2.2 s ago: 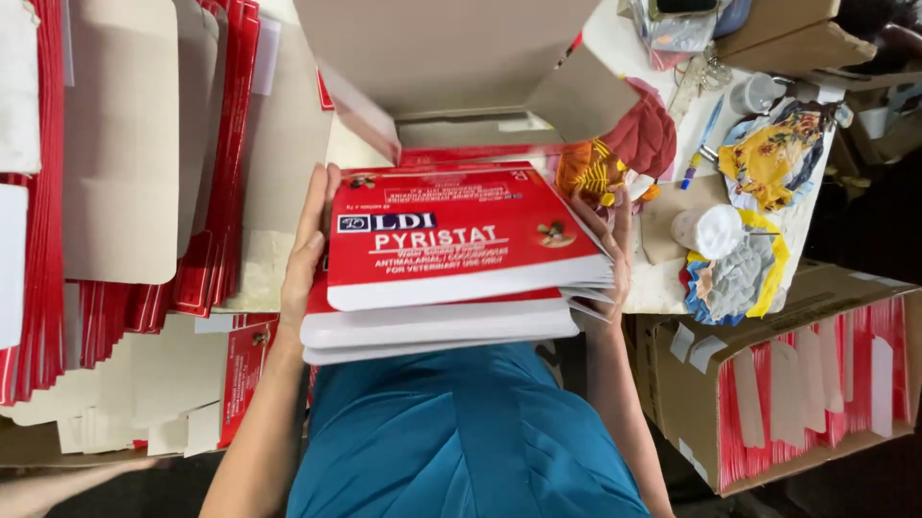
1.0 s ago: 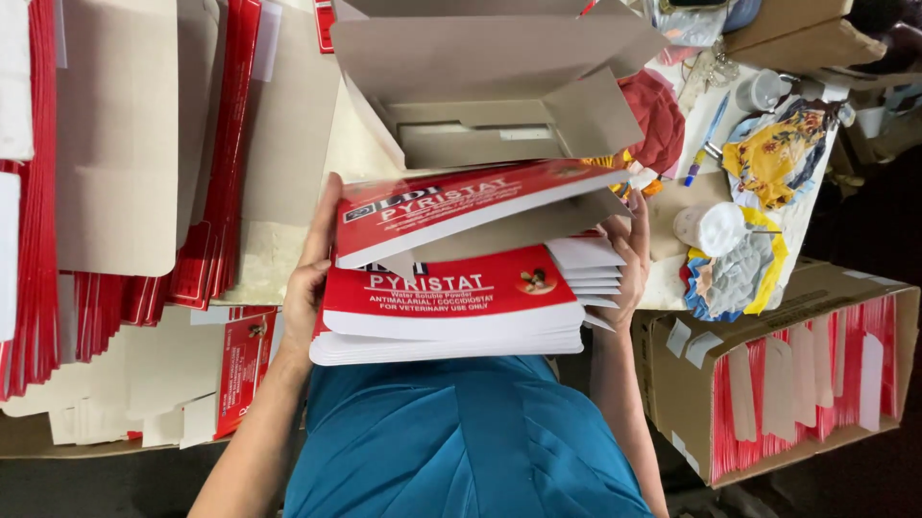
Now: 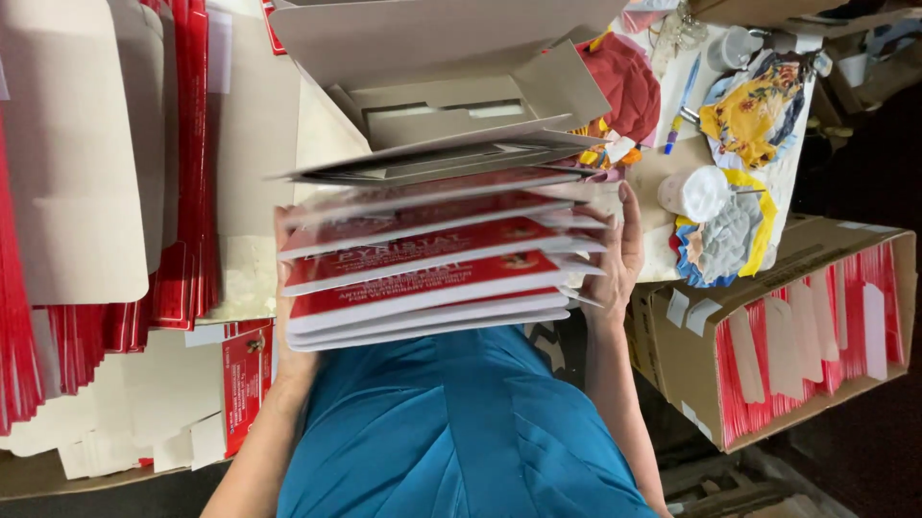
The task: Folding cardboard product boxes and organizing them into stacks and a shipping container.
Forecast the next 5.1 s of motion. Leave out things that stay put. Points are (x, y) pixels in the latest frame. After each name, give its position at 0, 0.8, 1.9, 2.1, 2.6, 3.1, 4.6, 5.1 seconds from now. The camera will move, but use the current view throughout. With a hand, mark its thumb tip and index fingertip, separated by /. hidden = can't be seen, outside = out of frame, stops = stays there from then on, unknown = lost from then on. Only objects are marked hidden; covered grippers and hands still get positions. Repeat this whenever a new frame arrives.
stack of red Pyristat cartons: (439, 230) (446, 229) (439, 160) (429, 180) (400, 235) (402, 233) (566, 201) outside
single flat red Pyristat carton: hidden hidden outside outside outside (373, 31) hidden hidden
left hand: (318, 272)/(287, 214) (289, 253)/(288, 190) (331, 325)/(214, 191) (321, 291)/(173, 152) (316, 281)/(323, 235) (311, 266)/(295, 236) (399, 306)/(391, 280) (797, 384)/(793, 373)
right hand: (608, 222)/(624, 187) (606, 226)/(624, 192) (595, 26)/outside (569, 100)/(545, 84) (568, 26)/outside (532, 123)/(560, 28) (834, 330)/(873, 258) outside

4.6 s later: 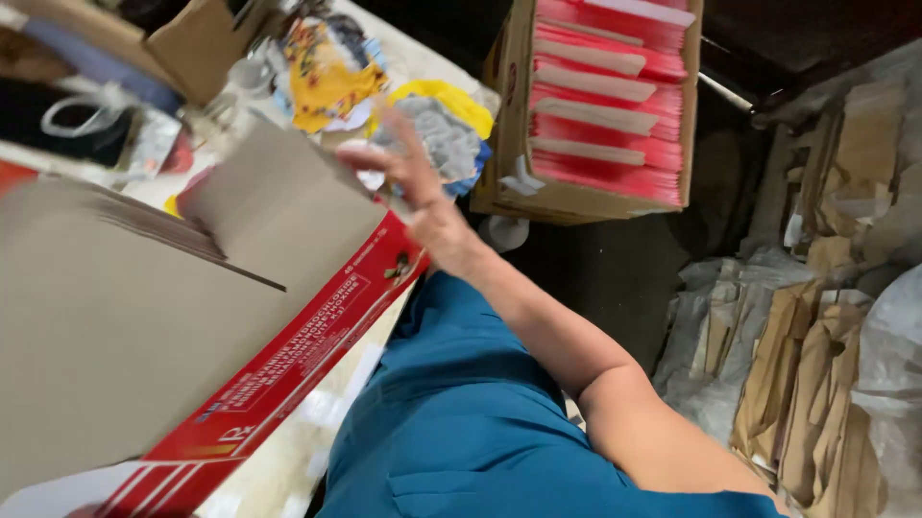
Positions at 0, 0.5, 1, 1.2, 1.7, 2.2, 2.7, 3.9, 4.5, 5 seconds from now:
stack of red Pyristat cartons: (187, 331) (669, 90) outside (847, 335) (869, 338) (882, 226) (738, 242) (695, 235) (666, 197) (742, 141)
left hand: (263, 472)/(240, 462) (531, 204)/(527, 194) (755, 222)/(848, 191) (740, 128)/(767, 101) (619, 98)/(620, 90) (624, 152)/(612, 139) (646, 191)/(628, 171) (707, 252)/(714, 204) (720, 246)/(700, 200) (729, 229)/(720, 179)
right hand: (409, 214)/(387, 111) (754, 119)/(676, 75) (893, 174)/(876, 154) (843, 236)/(826, 218) (879, 223)/(841, 187) (854, 168)/(794, 121) (719, 174)/(688, 194) (674, 157)/(670, 179) (637, 135)/(631, 141) (714, 163)/(711, 122)

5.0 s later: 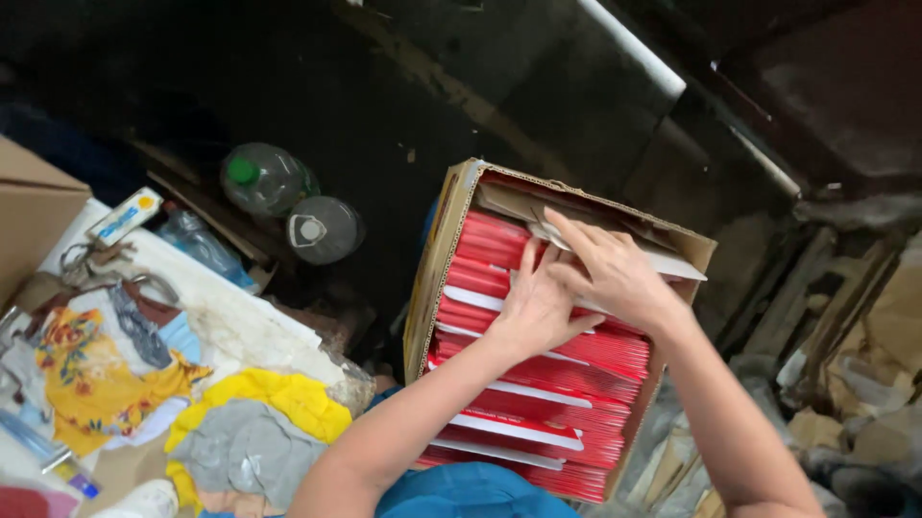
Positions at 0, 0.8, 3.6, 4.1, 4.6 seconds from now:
left hand: (599, 321)/(588, 258) (304, 503)/(300, 477) outside unknown
right hand: (562, 259)/(556, 208) (368, 301)/(344, 273) unknown

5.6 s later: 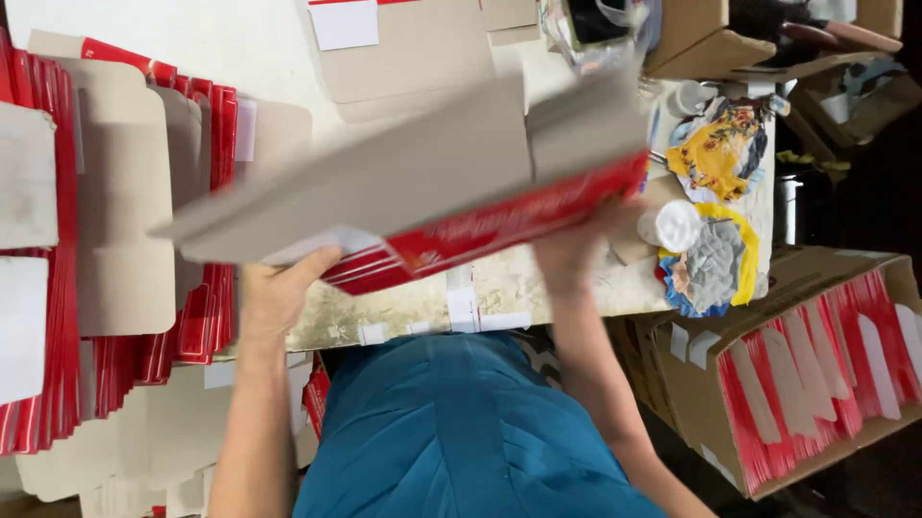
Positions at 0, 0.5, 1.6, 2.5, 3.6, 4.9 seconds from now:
stack of red Pyristat cartons: (432, 187) (406, 253) (410, 239) (420, 234) (421, 228) (413, 196)
left hand: (339, 258)/(334, 235) (291, 244)/(289, 197) (283, 221)/(289, 177) (302, 236)/(282, 195) (303, 273)/(299, 233) (248, 302)/(258, 239)
right hand: (614, 183)/(600, 149) (565, 200)/(560, 158) (567, 216)/(573, 184) (572, 229)/(579, 199) (577, 241)/(591, 213) (616, 223)/(628, 186)

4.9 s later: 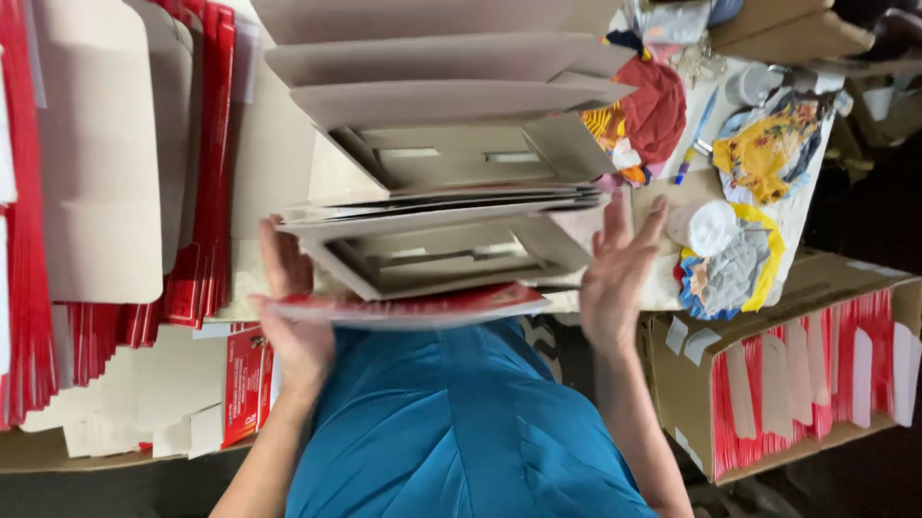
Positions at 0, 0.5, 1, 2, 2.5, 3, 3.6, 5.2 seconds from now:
stack of red Pyristat cartons: (444, 201) (429, 212) (373, 301) (418, 130) (419, 98) (368, 52) stops
left hand: (252, 301)/(263, 225) (254, 376)/(211, 270) (323, 334)/(226, 242) (318, 113)/(327, 98) (296, 330)/(330, 277) outside outside unknown
right hand: (650, 243)/(664, 199) outside (442, 294)/(400, 255) (547, 148)/(657, 72) (379, 147)/(374, 60) (294, 247)/(280, 197) (291, 237)/(279, 207) (333, 199)/(332, 153)

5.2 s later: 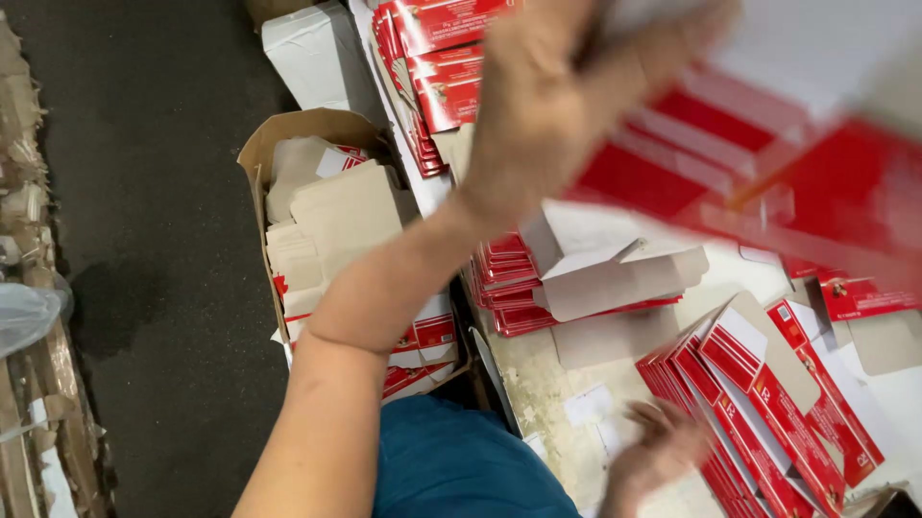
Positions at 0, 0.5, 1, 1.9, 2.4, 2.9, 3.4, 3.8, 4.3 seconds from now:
stack of red Pyristat cartons: (764, 144) (712, 506) (622, 475) (686, 460) (706, 458) (683, 451) (693, 454) stops
left hand: (677, 47)/outside (664, 418)/(683, 398) (598, 340)/(621, 340) (586, 363)/(588, 328) (604, 355)/(607, 325) (583, 370)/(588, 344) (586, 366)/(592, 331) (583, 375)/(591, 330) (589, 375)/(596, 336)

